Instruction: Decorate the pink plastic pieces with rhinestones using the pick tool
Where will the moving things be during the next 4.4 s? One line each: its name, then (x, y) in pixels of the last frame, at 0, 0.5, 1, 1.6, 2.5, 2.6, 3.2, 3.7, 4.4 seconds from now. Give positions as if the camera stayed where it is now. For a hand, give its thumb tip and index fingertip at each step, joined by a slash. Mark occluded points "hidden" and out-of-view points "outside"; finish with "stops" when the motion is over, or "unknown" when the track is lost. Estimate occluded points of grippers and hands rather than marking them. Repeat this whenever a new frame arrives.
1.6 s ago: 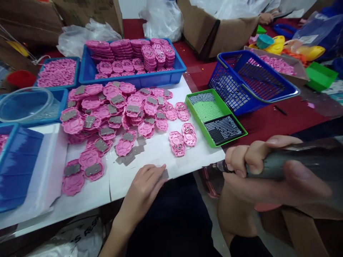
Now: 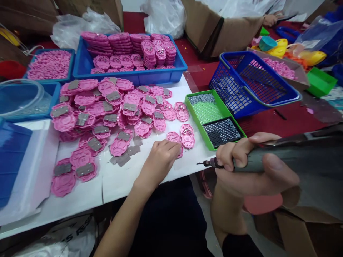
grey electric screwdriver: (289, 156) (285, 154) (278, 143) (266, 147) (262, 151) (259, 152) (255, 151) (251, 146) (317, 145)
pink plastic shell: (175, 143) (178, 151) (187, 153) (191, 152) stops
left hand: (179, 152)/(181, 152) (183, 160)/(184, 160) (193, 165)/(198, 160) (195, 165)/(201, 157) (197, 161)/(200, 159) (197, 161)/(200, 160) (197, 161)/(197, 161) (197, 161)/(198, 162) (199, 165)/(200, 163)
right hand: (266, 154)/(258, 141) (264, 152)/(252, 139) (247, 143)/(241, 137) (237, 148)/(233, 140) (227, 150)/(227, 142) (223, 151)/(223, 141) (209, 152)/(210, 143) (208, 149)/(212, 142) (260, 150)/(254, 142)

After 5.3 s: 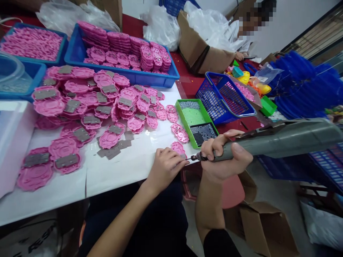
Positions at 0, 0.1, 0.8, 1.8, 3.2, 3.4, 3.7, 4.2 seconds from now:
grey electric screwdriver: (260, 143) (259, 143) (247, 145) (243, 152) (224, 144) (223, 145) (224, 139) (271, 130)
right hand: (235, 143)/(229, 136) (234, 142)/(228, 136) (224, 145)/(221, 138) (223, 149)/(220, 142) (198, 147)/(199, 144) (194, 152)/(192, 144) (203, 148)/(201, 143) (246, 125)/(246, 123)

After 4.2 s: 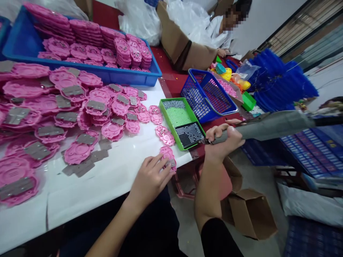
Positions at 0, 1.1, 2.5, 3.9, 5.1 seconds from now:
grey electric screwdriver: (252, 129) (250, 125) (216, 145) (241, 123) (242, 117)
right hand: (229, 125)/(228, 123) (224, 125)/(227, 121) (190, 148)/(192, 145) (217, 122)/(219, 119) (220, 118)/(220, 116)

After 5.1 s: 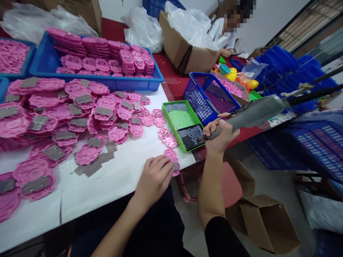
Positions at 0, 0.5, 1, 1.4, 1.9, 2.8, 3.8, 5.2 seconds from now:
grey electric screwdriver: (244, 118) (255, 138) (266, 146) (263, 149) (265, 151) (271, 162) (274, 167) (211, 147)
left hand: (173, 168)/(176, 164) (188, 158)/(188, 154) (186, 160)/(185, 160) (188, 163)/(185, 164) (188, 164)/(185, 166) (191, 170)/(187, 171) (194, 168)/(189, 170) (175, 169)/(175, 159)
right hand: (220, 119)/(221, 118) (223, 140)/(221, 133) (236, 143)/(230, 137) (233, 148)/(230, 141) (239, 150)/(233, 141) (248, 159)/(243, 151) (251, 165)/(246, 156) (187, 150)/(186, 145)

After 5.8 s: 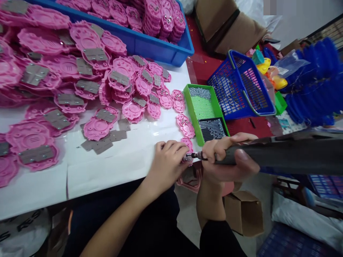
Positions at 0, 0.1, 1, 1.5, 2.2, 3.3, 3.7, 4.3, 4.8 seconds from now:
grey electric screwdriver: (271, 156) (280, 158) outside outside outside (337, 204) (266, 152) (258, 149) (259, 149)
pink plastic shell: (186, 150) (186, 151) (196, 158) (203, 163) (203, 163) (191, 155) (187, 153) stops
left hand: (191, 160)/(190, 152) (191, 159)/(191, 155) (204, 147)/(207, 147) (209, 143)/(210, 143) (203, 180)/(204, 179) (195, 171)/(195, 161) (187, 164)/(189, 143) stops
right hand: (238, 150)/(236, 142) (248, 153)/(244, 144) (300, 178)/(304, 166) (292, 182)/(304, 174) (326, 211)/(328, 198) (273, 182)/(272, 173) (225, 144)/(225, 139) (219, 142)/(221, 136) (221, 142)/(222, 137)

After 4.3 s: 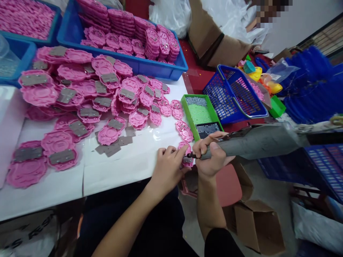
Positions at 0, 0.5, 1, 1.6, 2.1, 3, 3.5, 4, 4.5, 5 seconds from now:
grey electric screwdriver: (242, 144) (242, 144) (238, 143) (228, 137) (224, 135) (242, 145) (237, 138) (233, 139) (281, 142) (282, 150)
pink plastic shell: (185, 153) (185, 154) (185, 154) (186, 156) (186, 159) (181, 156) (183, 154) (181, 153) (183, 154) (167, 159)
small grey cover plate: (187, 160) (187, 160) (187, 159) (187, 160) (187, 159) (186, 155) (186, 154) (186, 154) (186, 153) (170, 158)
left hand: (188, 167)/(188, 147) (189, 166)/(189, 147) (189, 166)/(189, 148) (188, 164)/(186, 153) (188, 164)/(184, 150) (180, 166)/(179, 160) (182, 156)/(187, 146) (182, 156)/(187, 149) (179, 159)/(186, 155) (158, 164)/(170, 157)
right hand: (210, 141)/(212, 135) (212, 140)/(213, 136) (206, 140)/(210, 135) (195, 144)/(195, 137) (194, 152)/(190, 140) (205, 143)/(210, 138) (212, 140)/(213, 133) (207, 141)/(207, 136) (251, 137)/(249, 131) (250, 145)/(248, 138)

